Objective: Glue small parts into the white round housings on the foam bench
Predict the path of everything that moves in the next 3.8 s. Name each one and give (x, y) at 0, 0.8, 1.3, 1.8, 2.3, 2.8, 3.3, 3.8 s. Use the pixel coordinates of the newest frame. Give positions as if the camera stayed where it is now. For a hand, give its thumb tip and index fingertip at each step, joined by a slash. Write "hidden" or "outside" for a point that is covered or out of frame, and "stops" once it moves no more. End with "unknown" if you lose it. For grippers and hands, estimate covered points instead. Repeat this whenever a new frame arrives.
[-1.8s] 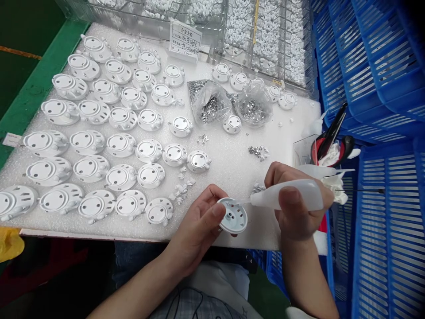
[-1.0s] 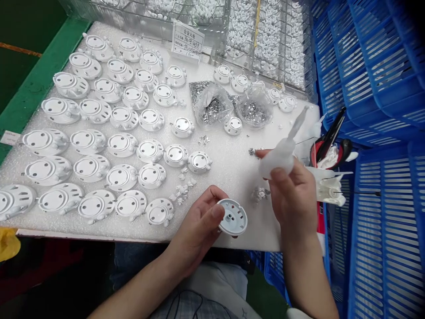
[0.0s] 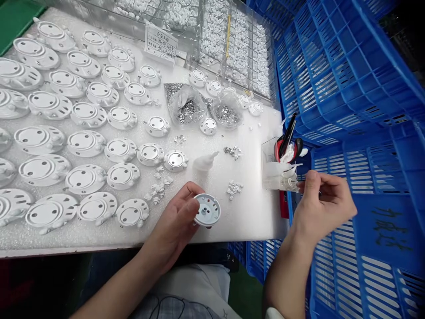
thin metal rod: (307, 183) (269, 187) (239, 190) (236, 193) (261, 191) (335, 200) (309, 188) (309, 188)
left hand: (204, 195)/(203, 206) (206, 195)/(204, 206) (203, 195)/(204, 205) (202, 194)/(203, 205) (198, 191)/(204, 204) (200, 190)/(206, 203) (206, 196)/(208, 205) (218, 208)/(222, 202)

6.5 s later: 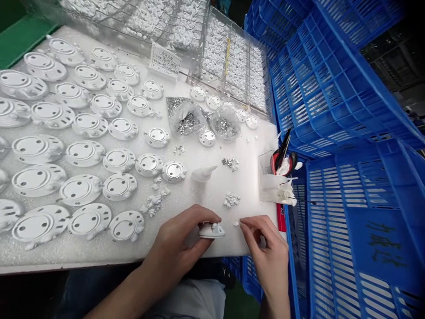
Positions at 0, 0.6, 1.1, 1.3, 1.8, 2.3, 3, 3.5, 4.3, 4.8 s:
small white plastic part: (236, 223) (237, 236) (221, 229) (218, 225) (219, 228) (220, 226) (222, 224) (225, 228) (221, 230) (221, 229)
left hand: (206, 227)/(218, 227) (209, 228)/(220, 231) (211, 229)/(220, 234) (210, 230)/(218, 235) (206, 230)/(225, 225) (217, 235)/(224, 227) (219, 237)/(228, 224) (221, 249)/(230, 229) (223, 253)/(228, 231) (225, 257)/(227, 231)
right hand: (241, 224)/(238, 226) (230, 236)/(233, 239) (221, 233)/(219, 232) (219, 232)/(218, 229) (219, 228)/(227, 227) (219, 233)/(226, 234) (223, 227)/(220, 228) (224, 231)/(228, 229) (223, 230)/(221, 233) (221, 232)/(221, 230)

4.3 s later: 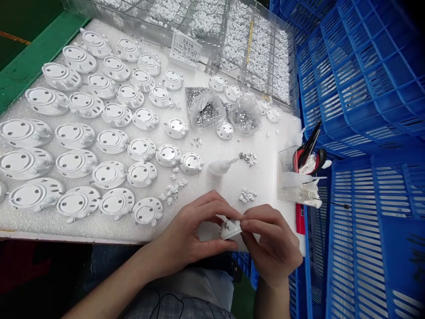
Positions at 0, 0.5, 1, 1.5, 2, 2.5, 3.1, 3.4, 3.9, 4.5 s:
white round housing: (231, 229) (232, 230) (231, 227) (232, 230) (235, 235) (234, 237) (228, 225) (228, 216) (234, 214) (235, 216)
translucent glue squeeze bottle: (220, 168) (220, 168) (220, 168) (220, 168) (220, 168) (220, 168) (250, 167) (316, 172) (310, 214) (293, 210)
left hand: (239, 247)/(246, 225) (242, 251)/(245, 226) (243, 247)/(242, 219) (243, 252)/(244, 224) (244, 261)/(250, 230) (244, 266)/(248, 232) (242, 255)/(228, 215) (233, 203)/(227, 205) (239, 200)/(232, 205) (244, 204)/(232, 207)
right hand: (239, 224)/(239, 226) (238, 225)/(240, 223) (241, 221)/(234, 223) (239, 225)/(243, 227) (242, 225)/(241, 231) (240, 228)/(240, 233) (238, 170)/(239, 162) (325, 181)/(297, 177) (324, 194)/(298, 218) (303, 196)/(278, 217)

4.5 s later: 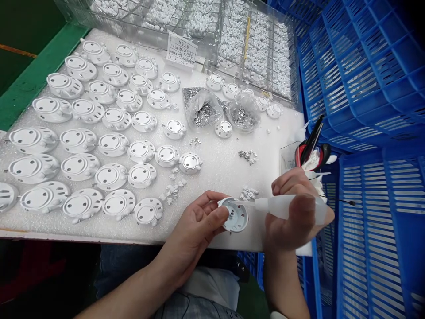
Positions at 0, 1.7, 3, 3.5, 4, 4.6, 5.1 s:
translucent glue squeeze bottle: (291, 207) (303, 198) (244, 173) stops
thin metal rod: (341, 200) hidden (341, 200) (321, 207) (267, 202) (290, 201) (280, 199)
left hand: (240, 203)/(231, 206) (237, 204)/(230, 205) (236, 201)/(229, 205) (236, 202)/(229, 205) (237, 204)/(228, 205) (233, 198)/(229, 205) (228, 195)/(231, 206)
right hand: (300, 193)/(278, 215) (346, 184)/(290, 207) (332, 187)/(326, 199) (407, 211)/(358, 226) (319, 193)/(290, 206) (343, 181)/(307, 198) (335, 183)/(304, 200)

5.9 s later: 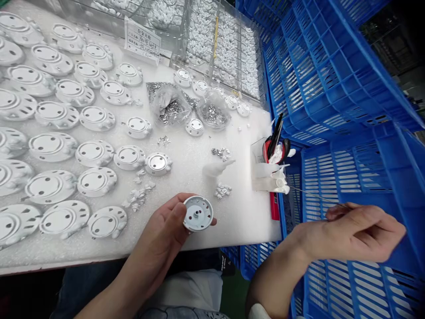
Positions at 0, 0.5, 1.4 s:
white round housing: (198, 214) (199, 214) (200, 223)
thin metal rod: (317, 197) (297, 184) hidden
left hand: (192, 196)/(204, 204) (196, 200)/(201, 203) (196, 220)/(207, 204)
right hand: (379, 208)/(355, 218) (315, 219)/(300, 212) (241, 215)/(235, 214)

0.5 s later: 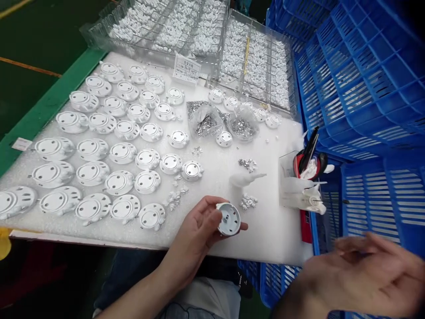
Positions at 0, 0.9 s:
white round housing: (228, 220) (226, 229)
left hand: (228, 206)/(229, 210) (222, 225)/(234, 211)
right hand: (360, 247)/(339, 236) (267, 228)/(261, 226)

